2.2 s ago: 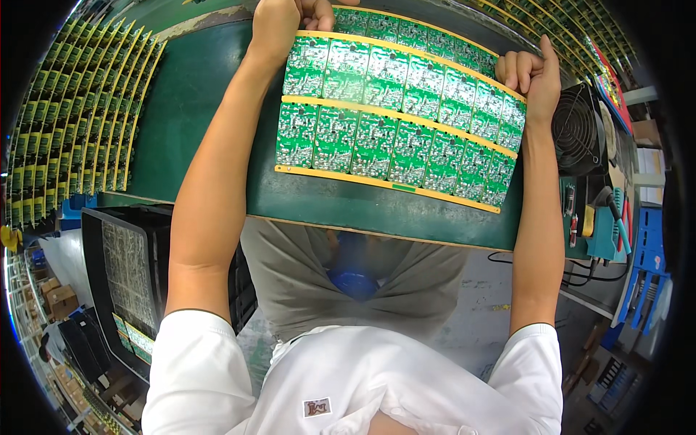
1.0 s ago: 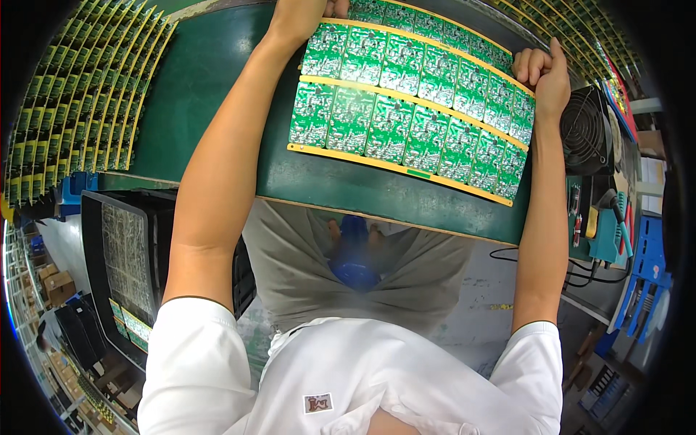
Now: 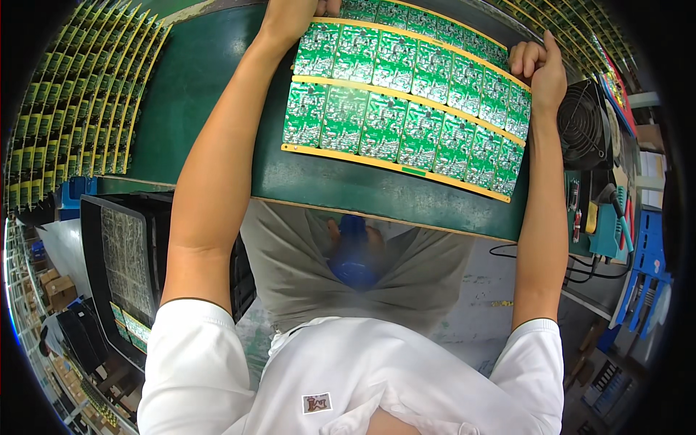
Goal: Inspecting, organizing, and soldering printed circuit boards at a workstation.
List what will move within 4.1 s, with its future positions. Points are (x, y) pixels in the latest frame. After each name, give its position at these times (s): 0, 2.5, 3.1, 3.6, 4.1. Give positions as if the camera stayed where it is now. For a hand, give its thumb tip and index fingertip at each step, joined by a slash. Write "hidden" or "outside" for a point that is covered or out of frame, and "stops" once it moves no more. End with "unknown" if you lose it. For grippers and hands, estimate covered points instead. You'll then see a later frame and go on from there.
left hand: outside/(339, 13) outside unknown

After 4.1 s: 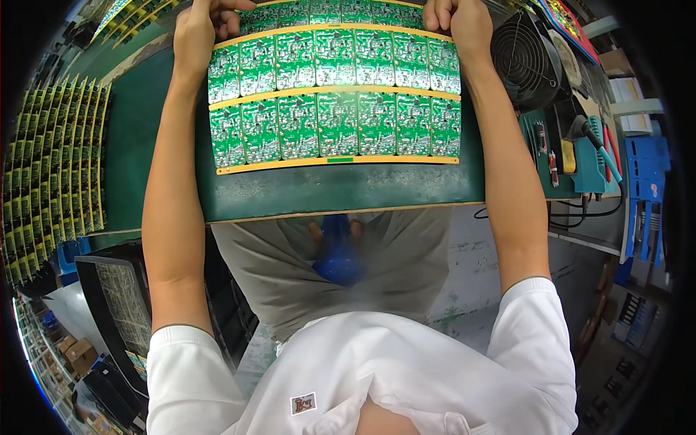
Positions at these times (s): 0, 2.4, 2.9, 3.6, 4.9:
green circuit board panel with yellow rails: (336, 89) (320, 91) (336, 87) (329, 89) (330, 92)
left hand: outside/(252, 13) outside/(239, 9) outside/(241, 8) outside/(239, 9) outside
right hand: outside/(440, 28) outside/(403, 17) outside/(426, 17) outside/(420, 21) outside/(427, 20)

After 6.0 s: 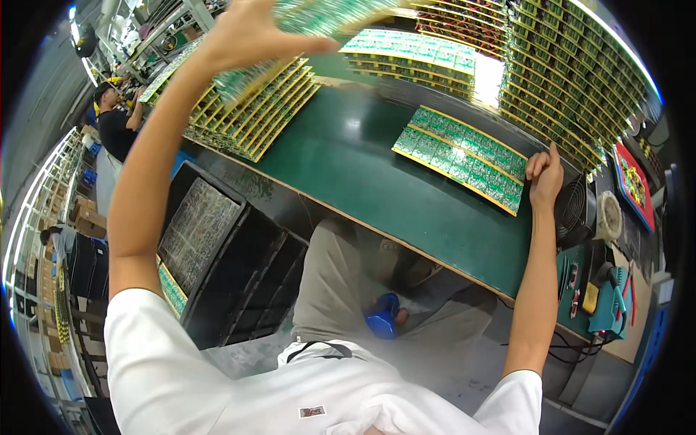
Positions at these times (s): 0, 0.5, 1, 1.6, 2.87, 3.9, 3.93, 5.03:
green circuit board panel with yellow rails: (299, 27) (216, 43) (209, 52) (201, 63) (201, 58) (122, 240) (126, 241) (194, 223)
stack of green circuit board panels: hidden hidden hidden (211, 80) (218, 77) (127, 242) (131, 242) (197, 228)
left hand: (326, 27)/(303, 14) (223, 51)/(208, 38) (176, 58)/(173, 53) (141, 103)/(156, 109) (172, 73)/(178, 90) (125, 263)/(125, 266) (130, 265)/(129, 269) (191, 235)/(199, 240)
right hand: (552, 146)/(541, 173) (550, 146)/(539, 173) (552, 142)/(551, 167) (511, 77)/(509, 112) (229, 39)/(249, 56) (129, 201)/(142, 190) (137, 205)/(152, 195) (209, 204)/(216, 203)

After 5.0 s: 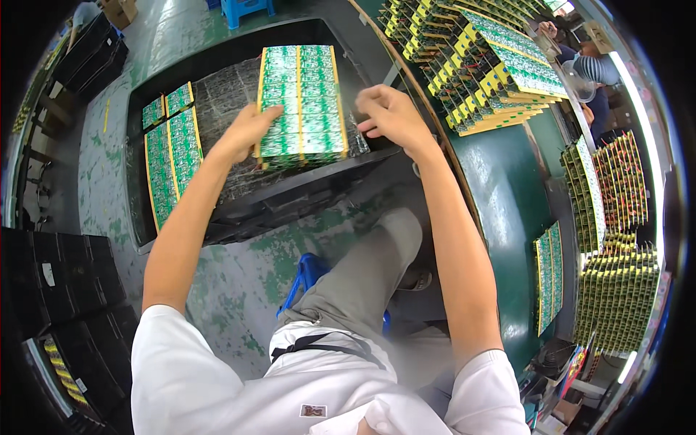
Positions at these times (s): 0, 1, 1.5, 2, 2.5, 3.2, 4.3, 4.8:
green circuit board panel with yellow rails: (300, 100) (325, 92) (235, 111) (250, 131) (255, 133) (248, 132) stops
stack of green circuit board panels: (301, 111) (324, 105) stops
stack of green circuit board panels: (509, 61) (509, 61) (509, 61) (509, 61) (509, 61) (509, 61) (522, 68) (488, 108)
left hand: (279, 109)/(276, 118) (290, 90)/(285, 81) (196, 118)/(196, 108) (215, 131)/(211, 124) (217, 147)/(211, 143) (398, 35)/(384, 41) (506, 48)/(482, 58) (424, 138)/(391, 81)
right hand: (357, 106)/(356, 108) (388, 124)/(386, 118) (390, 151)/(388, 139) (383, 149)/(381, 138) (300, 143)/(310, 119) (554, 106)/(536, 113) (552, 100)/(533, 105) (563, 133)/(541, 107)

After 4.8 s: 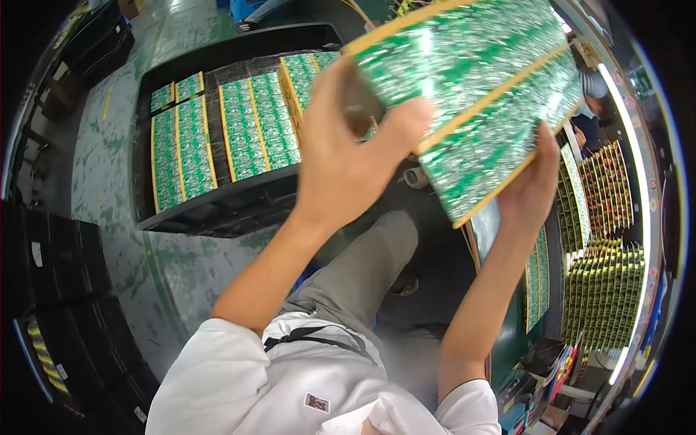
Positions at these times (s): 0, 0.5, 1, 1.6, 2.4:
stack of green circuit board panels: (478, 103) (228, 94) (221, 111) (228, 112) (262, 110)
left hand: (427, 115)/(401, 73) (183, 145)/(187, 152) (184, 149)/(189, 166) (203, 95)/(204, 107) (226, 98)/(218, 113)
right hand: (545, 129)/(527, 109) (277, 73)/(283, 76) (257, 98)/(264, 103) (256, 102)/(263, 106) (278, 80)/(288, 88)

